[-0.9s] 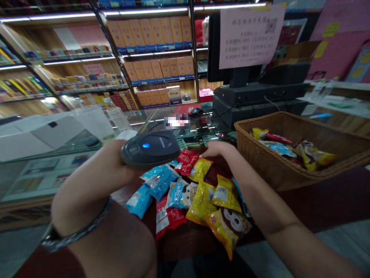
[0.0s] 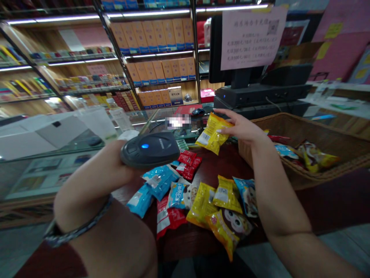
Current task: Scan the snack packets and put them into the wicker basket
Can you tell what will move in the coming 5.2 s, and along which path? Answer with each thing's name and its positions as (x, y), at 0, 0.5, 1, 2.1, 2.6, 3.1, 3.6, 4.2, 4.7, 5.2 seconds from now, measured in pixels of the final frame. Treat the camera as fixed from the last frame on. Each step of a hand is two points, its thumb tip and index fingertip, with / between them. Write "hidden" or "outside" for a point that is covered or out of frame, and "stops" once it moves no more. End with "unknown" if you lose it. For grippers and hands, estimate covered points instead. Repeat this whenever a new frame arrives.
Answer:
gray barcode scanner: (150, 150) (149, 149) (149, 150) hidden (155, 146) (154, 145) (148, 139) (142, 141) (137, 142) (157, 149)
yellow snack packet: (213, 134) (221, 128) hidden (291, 142) stops
red snack packet: (188, 160) (188, 160) (188, 160) (188, 145) (201, 128) (200, 129) (210, 120) (271, 138) stops
yellow snack packet: (227, 195) (227, 195) (227, 195) (227, 195) (227, 195) (227, 195) (227, 195) (227, 195) (212, 175) (202, 145)
left hand: (147, 168)/(161, 160) (150, 163)/(161, 153) (153, 162)/(162, 149) unknown
right hand: (218, 133)/(214, 112) (225, 127)/(220, 106) (250, 118)/(255, 107) (185, 151)/(191, 146) (206, 137)/(200, 107) (204, 139)/(196, 115) (214, 126)/(214, 103) (221, 165)/(209, 152) (209, 173)/(208, 169) (205, 133)/(205, 137)

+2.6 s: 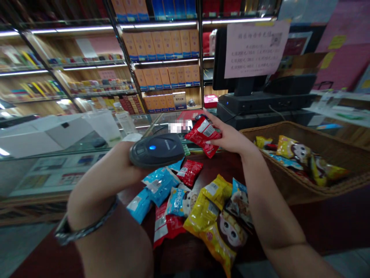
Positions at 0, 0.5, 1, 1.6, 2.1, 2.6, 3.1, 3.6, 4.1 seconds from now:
gray barcode scanner: (157, 151) (156, 149) (152, 144) (146, 146) (140, 147) (160, 153) (156, 152) stops
red snack packet: (203, 136) (202, 136) (212, 127) (274, 149) stops
yellow snack packet: (218, 191) (218, 191) (218, 191) (218, 191) (214, 182) (204, 151) (208, 148) (246, 151) (298, 155)
left hand: (159, 166)/(164, 158) (159, 164)/(165, 153) (157, 161)/(161, 152) (155, 164)/(160, 153) (147, 164)/(153, 152) (159, 171)/(166, 162) (156, 169)/(165, 158) (154, 169)/(163, 160) (155, 170)/(160, 160)
right hand: (209, 143)/(203, 113) (206, 145)/(199, 121) (217, 133)/(217, 110) (222, 173)/(211, 159) (210, 179)/(209, 176) (207, 139)/(207, 143) (212, 135)/(211, 140) unknown

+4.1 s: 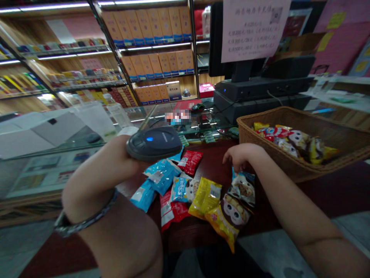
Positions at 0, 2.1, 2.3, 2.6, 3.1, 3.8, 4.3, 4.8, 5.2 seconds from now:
gray barcode scanner: (154, 144) (151, 139) (151, 139) (152, 139) (149, 140) (147, 140) (154, 140) (152, 140) (150, 141)
blue snack packet: (243, 185) (216, 120) (216, 120) (234, 108) (309, 148) stops
yellow snack packet: (205, 198) (205, 198) (205, 198) (205, 198) (205, 198) (195, 159) (202, 125) (249, 101) (284, 134)
right hand: (238, 178)/(223, 164) (213, 113)/(198, 120) (212, 115)/(199, 121) (237, 103)/(234, 104) (215, 164)/(203, 153) (197, 159)/(201, 157) (204, 122)/(205, 127) (254, 108)/(253, 109) (225, 200)/(208, 191)

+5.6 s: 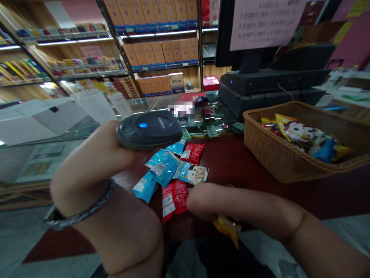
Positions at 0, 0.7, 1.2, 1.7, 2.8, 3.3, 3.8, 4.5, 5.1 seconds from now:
gray barcode scanner: (149, 130) (160, 132) (164, 133) (160, 132) (151, 129) (146, 131) (146, 130) (139, 129) (133, 130)
yellow snack packet: (227, 224) (222, 135) (233, 128) (266, 98) (275, 127) stops
red snack packet: (193, 153) (193, 153) (193, 153) (193, 153) (193, 153) (194, 140) (196, 126) (239, 126) (281, 125)
left hand: (154, 148)/(158, 139) (163, 149)/(166, 141) (167, 151)/(171, 141) (166, 150)/(172, 137) (155, 148)/(159, 138) (149, 149)/(153, 142) (151, 148)/(154, 139) (144, 148)/(153, 142) (136, 149)/(146, 135)
right hand: (217, 221)/(209, 217) (225, 123)/(221, 121) (242, 102)/(238, 110) (282, 83)/(274, 90) (192, 140)/(200, 133) (195, 136)/(197, 135) (203, 119)/(202, 121) (282, 90)/(294, 75) (172, 168)/(160, 154)

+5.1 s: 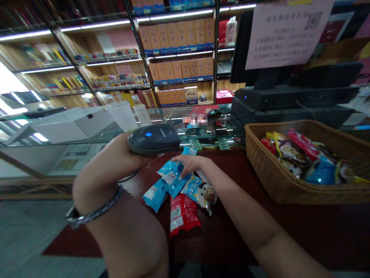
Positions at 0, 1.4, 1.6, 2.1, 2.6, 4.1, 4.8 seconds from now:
blue snack packet: (173, 178) (288, 104) (306, 117) (279, 132) stops
blue snack packet: (189, 152) (189, 152) (189, 152) (186, 154) (188, 160) (323, 157) (335, 167)
left hand: (154, 157)/(164, 144) (156, 152)/(161, 142) (155, 152)/(160, 143) (154, 153)/(159, 138) (155, 155)/(159, 141) (158, 155)/(163, 141) (156, 154)/(162, 145)
right hand: (182, 178)/(172, 162) (271, 106)/(269, 98) (255, 104)/(259, 94) (184, 157)/(192, 146) (186, 158)/(190, 157) (279, 103)/(268, 90) (199, 184)/(190, 186)

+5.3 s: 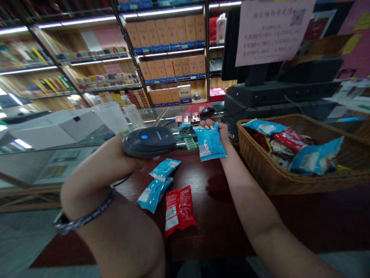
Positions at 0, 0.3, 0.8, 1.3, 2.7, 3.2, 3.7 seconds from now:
gray barcode scanner: (149, 142) (157, 147) (156, 148) (154, 147) (148, 148) (146, 147) (144, 143)
blue snack packet: (210, 142) (214, 139) (216, 137) (217, 136) (315, 140) stops
red snack packet: (180, 210) (180, 210) (180, 210) (180, 210) (180, 210) (182, 160) (203, 131)
left hand: (154, 160)/(161, 149) (157, 164)/(167, 154) (157, 165)/(167, 156) (157, 163)/(166, 153) (153, 167)/(161, 155) (152, 164)/(160, 153) (151, 161)/(159, 147)
right hand: (212, 125)/(214, 129) (221, 115)/(220, 126) (223, 115)/(223, 123) (222, 117)/(224, 124) (176, 202)/(178, 187) (183, 159)/(188, 154) (210, 133)/(213, 127)

